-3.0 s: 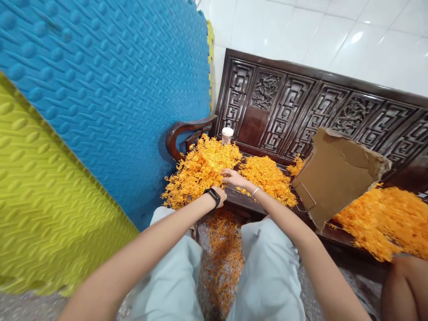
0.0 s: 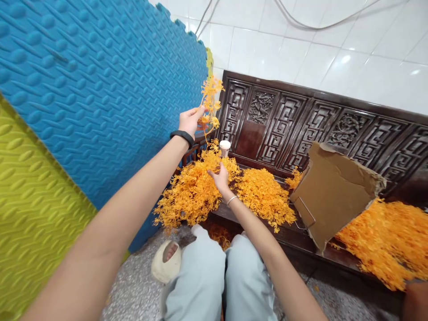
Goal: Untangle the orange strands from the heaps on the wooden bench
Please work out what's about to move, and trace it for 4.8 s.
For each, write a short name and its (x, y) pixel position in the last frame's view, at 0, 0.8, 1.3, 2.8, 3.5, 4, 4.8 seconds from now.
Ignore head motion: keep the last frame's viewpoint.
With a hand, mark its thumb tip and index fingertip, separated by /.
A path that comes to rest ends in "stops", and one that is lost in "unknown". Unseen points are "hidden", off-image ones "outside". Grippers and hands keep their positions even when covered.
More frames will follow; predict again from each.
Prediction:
orange plastic branching sprig: (211, 103) (241, 107) (270, 160) (258, 196) (258, 193) (255, 197) (249, 198)
left hand: (205, 106)/(208, 111) (236, 123)/(240, 122) (271, 176)/(266, 167) (257, 191)/(252, 195) (257, 185)/(256, 187) (240, 175)/(241, 183) (249, 186)/(250, 186)

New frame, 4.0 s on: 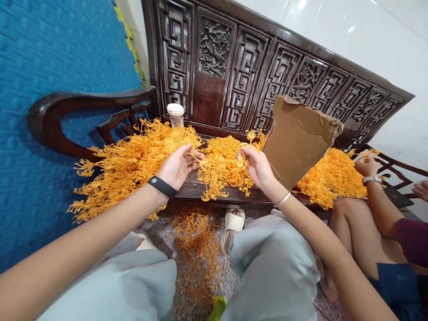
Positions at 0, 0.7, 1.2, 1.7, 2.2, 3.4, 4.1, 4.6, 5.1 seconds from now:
orange plastic branching sprig: (217, 169) (212, 172) (219, 200) (214, 202) (207, 202) (212, 203) (211, 203) (224, 189) (225, 188)
left hand: (193, 144)/(195, 155) (208, 157)/(210, 158) (226, 170)/(224, 175) (223, 182)/(221, 186) (220, 176)/(217, 182) (218, 180)/(213, 188) (217, 178)/(212, 186) (223, 166)/(222, 171) (228, 166)/(229, 172)
right hand: (242, 149)/(243, 154) (245, 149)/(243, 147) (245, 146)/(236, 147) (230, 161)/(228, 155) (229, 159)/(232, 162) (220, 160)/(216, 161) (224, 166)/(228, 171) (225, 152)/(227, 159) (230, 146)/(230, 145)

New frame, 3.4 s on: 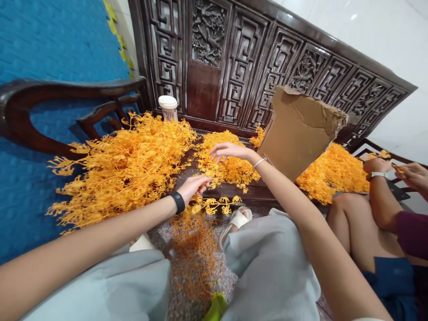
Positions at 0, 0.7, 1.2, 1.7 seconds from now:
orange plastic branching sprig: (207, 202) (206, 202) (220, 187) (221, 186)
left hand: (213, 177)/(208, 186) (212, 175)/(207, 184) (219, 162)/(217, 168) (224, 163)/(225, 169)
right hand: (216, 156)/(211, 157) (220, 162)/(224, 167) (221, 148)/(223, 154) (226, 140)/(227, 140)

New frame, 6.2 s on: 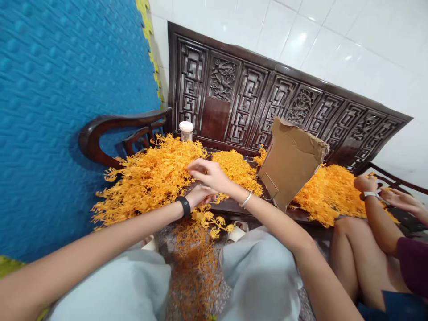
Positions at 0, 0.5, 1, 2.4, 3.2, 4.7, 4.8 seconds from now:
orange plastic branching sprig: (207, 218) (205, 214) (205, 212) (208, 211) (210, 205) (212, 204) (214, 203)
right hand: (188, 179)/(181, 180) (213, 188)/(215, 186) (216, 193)/(216, 192) (220, 170)/(220, 179) (217, 185)/(218, 186) (218, 180)/(214, 174) (218, 182)/(214, 179)

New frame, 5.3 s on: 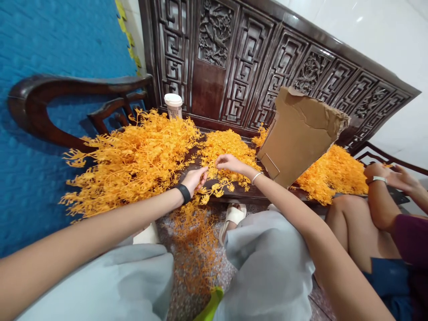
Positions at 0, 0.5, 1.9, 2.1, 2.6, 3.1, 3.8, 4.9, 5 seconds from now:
orange plastic branching sprig: (211, 189) (212, 189) (241, 195) (239, 209) (209, 184) (211, 187) (210, 185) (234, 189) (225, 180)
left hand: (209, 167)/(206, 178) (211, 166)/(208, 178) (235, 176)/(231, 186) (235, 183)/(231, 194) (204, 164)/(203, 176) (208, 164)/(205, 177) (208, 164)/(206, 174) (224, 169)/(223, 179) (217, 164)/(217, 173)
right hand: (217, 167)/(216, 167) (214, 166)/(212, 167) (245, 145)/(243, 146) (243, 144)/(244, 140) (214, 158)/(213, 161) (213, 170)/(211, 172) (214, 164)/(214, 164) (245, 148)/(245, 144) (242, 144)/(241, 141)

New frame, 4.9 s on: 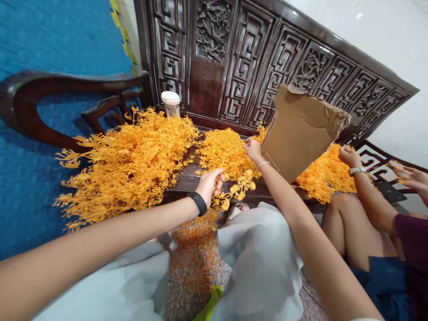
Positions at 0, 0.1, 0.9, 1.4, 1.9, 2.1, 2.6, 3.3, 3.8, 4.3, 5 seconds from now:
orange plastic branching sprig: (233, 190) (224, 181) (216, 191) (211, 193) (210, 188) (210, 188) (208, 180) (196, 176) (203, 187) (212, 202) (195, 183)
left hand: (223, 169)/(222, 179) (215, 164)/(215, 173) (209, 159)/(202, 175) (208, 163)/(204, 176) unknown
right hand: (244, 147)/(244, 143) (241, 144)/(240, 141) (211, 174)/(211, 177) (215, 171)/(217, 172) (214, 164)/(217, 165) (215, 164)/(219, 165) (213, 156)/(215, 157) (198, 146)/(196, 146) (212, 138)/(210, 137) (240, 142)/(239, 143) (219, 139)/(221, 144)

